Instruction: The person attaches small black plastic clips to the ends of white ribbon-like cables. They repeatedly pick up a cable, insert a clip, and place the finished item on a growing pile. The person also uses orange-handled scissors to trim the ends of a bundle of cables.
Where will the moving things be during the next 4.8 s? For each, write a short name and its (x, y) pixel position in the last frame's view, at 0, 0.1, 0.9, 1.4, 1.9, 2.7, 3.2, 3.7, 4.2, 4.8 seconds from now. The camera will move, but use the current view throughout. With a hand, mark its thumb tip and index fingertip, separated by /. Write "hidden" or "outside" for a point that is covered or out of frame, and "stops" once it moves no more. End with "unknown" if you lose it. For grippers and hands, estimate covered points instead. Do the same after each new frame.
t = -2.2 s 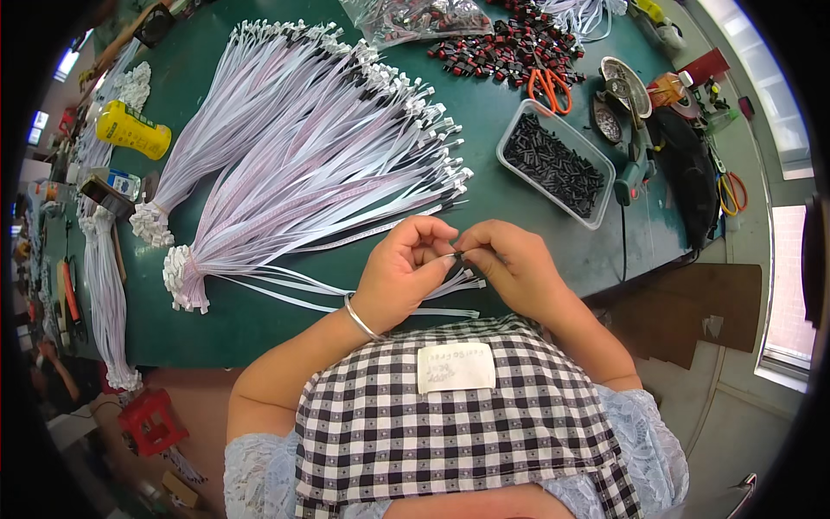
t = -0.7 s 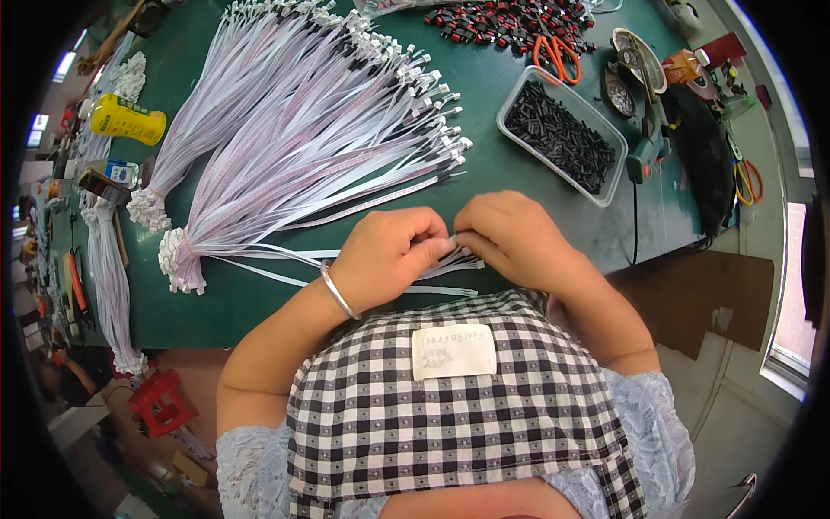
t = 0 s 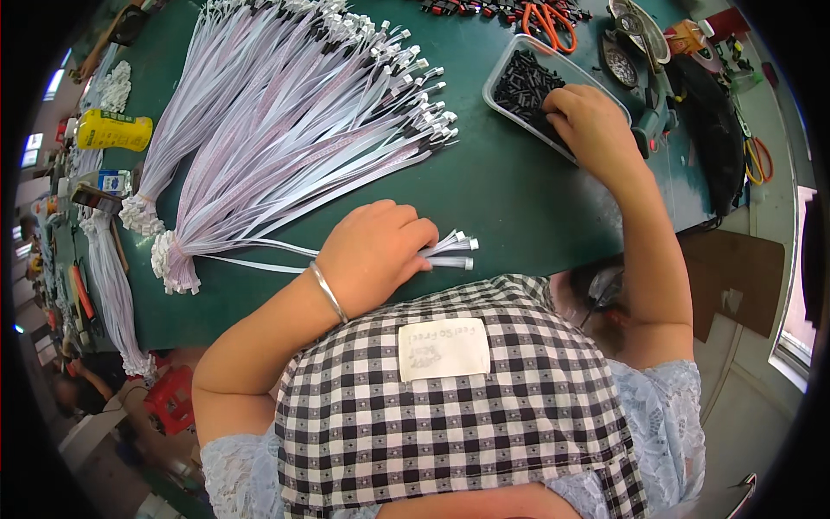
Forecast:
white ribbon cable: (315, 252) (316, 249) (316, 235) (313, 252) (315, 254) (315, 253) (316, 254) (317, 255) (321, 228) (331, 217)
white ribbon cable: hidden hidden (316, 247) (316, 247) (316, 247) (316, 247) (316, 247) (316, 247) (316, 247) (335, 253)
small black sleeve: hidden hidden hidden hidden (463, 210) (451, 213) (449, 219) (438, 201) (428, 184) hidden
left hand: (428, 264)/(426, 243) (423, 264)/(422, 245) (426, 226)/(431, 214) (437, 234)/(438, 225) (440, 233)/(435, 226) (436, 229)/(432, 225) (438, 232)/(434, 228) (421, 253)/(428, 213) (412, 196)/(408, 172) (435, 243)/(434, 223)
right hand: (555, 118)/(553, 108) (555, 117)/(554, 109) (560, 105)/(551, 91) (523, 205)/(508, 188) (473, 215)/(469, 201) (464, 218)/(457, 205) (463, 221)/(457, 211) (457, 235)/(450, 229) (548, 124)/(543, 105) (604, 66)/(602, 56)

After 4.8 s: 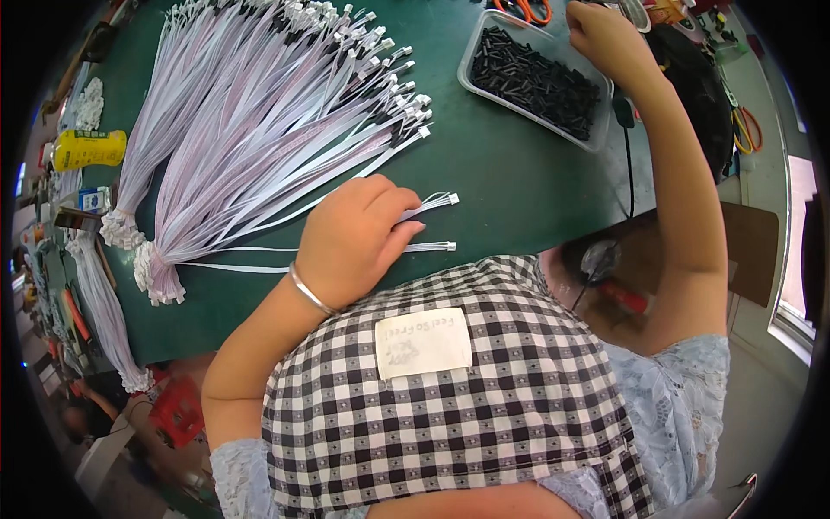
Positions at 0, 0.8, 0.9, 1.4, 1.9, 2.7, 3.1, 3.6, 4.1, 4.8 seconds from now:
white ribbon cable: (311, 247) (293, 266) (291, 267) (289, 265) (290, 266) (291, 268) (293, 268) (295, 266) (293, 269) (286, 272)
small black sleeve: hidden hidden hidden hidden hidden (455, 187) (436, 196) (428, 195) (427, 184) (402, 199)
left hand: (412, 227)/(409, 206) (418, 216)/(424, 200) (420, 220)/(422, 205) (419, 222)/(420, 217) (425, 222)/(420, 218) (423, 219)/(419, 216) (422, 212)/(419, 210) (423, 212)/(418, 204) (415, 212)/(407, 206) (418, 209)/(410, 203)
right hand: (579, 35)/(576, 25) (527, 102)/(520, 91) (526, 102)/(520, 93) (533, 89)/(532, 82) (525, 94)/(523, 84) (459, 190)/(455, 178) (434, 192)/(439, 187) (427, 199)/(436, 190) (432, 190)/(431, 175) (424, 199)/(382, 170)

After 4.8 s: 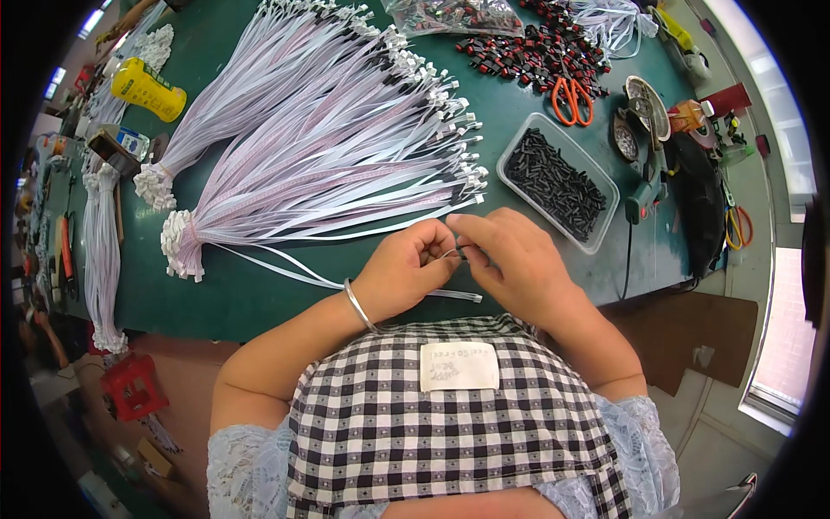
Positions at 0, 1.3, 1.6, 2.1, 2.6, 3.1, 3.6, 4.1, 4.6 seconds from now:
white ribbon cable: (335, 284) (331, 282) (334, 275) (333, 270) (339, 235) (348, 261) hidden hidden hidden
white ribbon cable: (331, 287) (331, 287) (331, 287) (331, 287) (331, 287) (344, 279) (350, 267) (336, 274) (341, 278)
left hand: (457, 261)/(451, 254) (448, 262)/(451, 249) (451, 258)/(456, 245) (449, 251)/(451, 239) (437, 220)/(438, 201) (446, 282)/(451, 278) (462, 267)/(451, 254) (448, 252)/(453, 242) (456, 263)/(454, 260)
right hand: (473, 254)/(453, 222) (472, 262)/(481, 229) (465, 266)/(470, 237) (472, 245)/(482, 244) (554, 187)/(553, 174) (560, 184)/(561, 173) (462, 270)/(463, 256) (487, 254)/(490, 246) (485, 257)/(491, 248)

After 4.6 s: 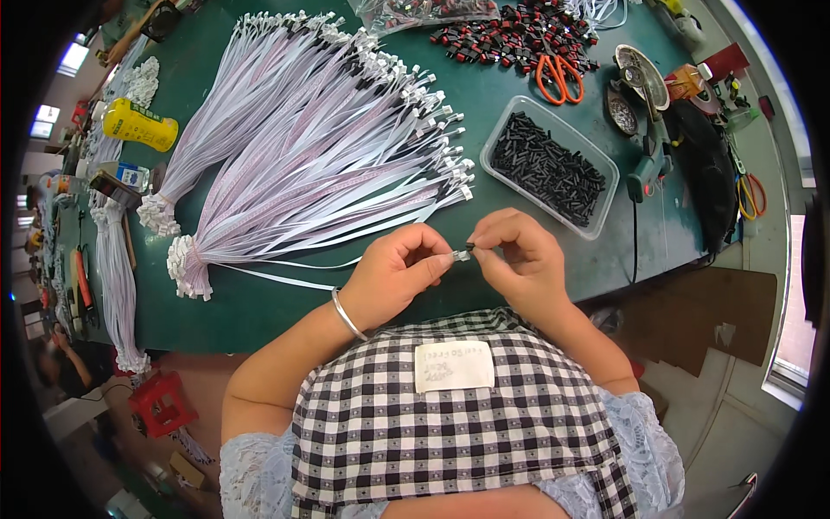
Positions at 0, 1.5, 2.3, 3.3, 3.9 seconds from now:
white ribbon cable: (332, 288) (329, 295) (330, 295) (308, 289) hidden
left hand: (448, 261)/(447, 258) (445, 266)/(443, 260) (449, 267)/(444, 259) (429, 269)/(437, 218) (280, 232)/(255, 185)
right hand: (477, 253)/(481, 243) (472, 259)/(472, 254) (469, 260)/(463, 255) (463, 243)/(454, 228) (407, 153)/(404, 149)

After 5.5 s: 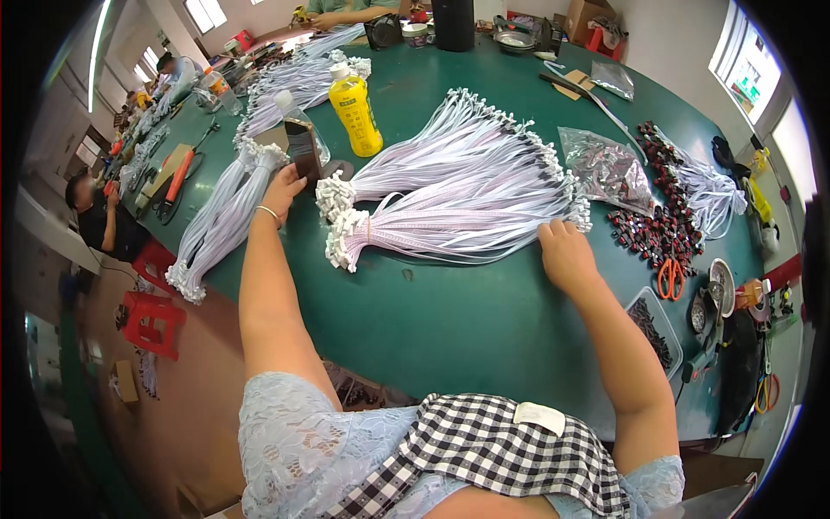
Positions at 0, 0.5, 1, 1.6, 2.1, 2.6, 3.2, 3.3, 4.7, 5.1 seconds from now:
orange-handled scissors: (670, 275) (670, 275) (670, 275) (670, 275) (657, 262) (676, 284) (595, 410) stops
banded bundle of white ribbon cables: (220, 218) (220, 218) (191, 225) (194, 251) (428, 358) (472, 372) (473, 380) (474, 381) (485, 386) (488, 387)
black smartphone: (303, 151) (280, 153) stops
left hand: (307, 179)/(308, 162) (279, 178)/(280, 166) (249, 173)/(229, 154) (212, 242)/(191, 221) (474, 394)/(505, 359) (567, 377)/(576, 371) (566, 368)/(573, 366) (567, 368)/(574, 367) (563, 376)/(570, 375) (564, 377)/(571, 375)
right hand: (549, 245)/(547, 237) (553, 253)/(550, 246) (554, 253)/(551, 245) (557, 312)/(558, 299) (663, 271)/(663, 271) (673, 297)/(679, 279) (586, 421)/(602, 419) (586, 421)/(601, 417) (579, 425)/(598, 419) (581, 424)/(599, 424)

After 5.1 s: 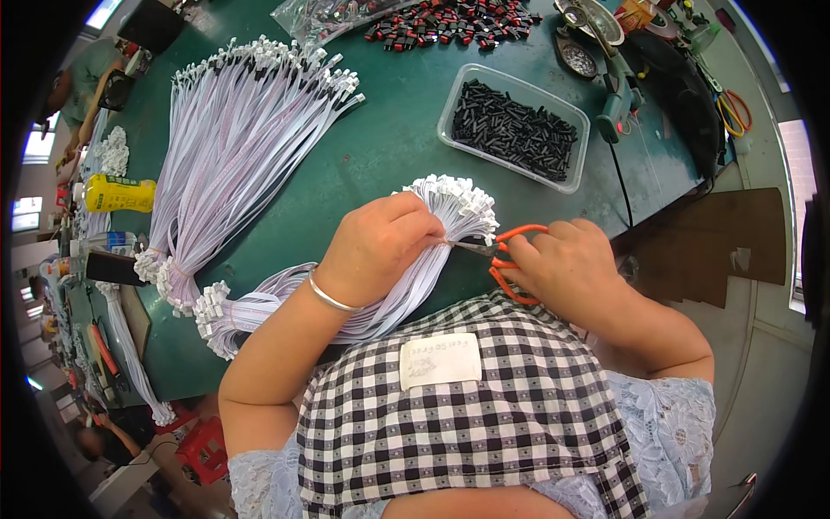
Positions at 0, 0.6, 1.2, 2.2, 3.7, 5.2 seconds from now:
orange-handled scissors: (502, 257) (500, 260) (501, 259) (515, 240) (531, 249) (566, 225)
banded bundle of white ribbon cables: (361, 306) (362, 309) (364, 311) (363, 310) (382, 294) (328, 272)
tan rubber band: (446, 241) (446, 241) (446, 240) (441, 239) hidden (501, 259)
right hand: (508, 269)/(531, 256) (502, 272)/(531, 264) (501, 271)/(523, 255) (518, 268)/(533, 251) (519, 258)/(512, 218) (555, 175)/(558, 164)

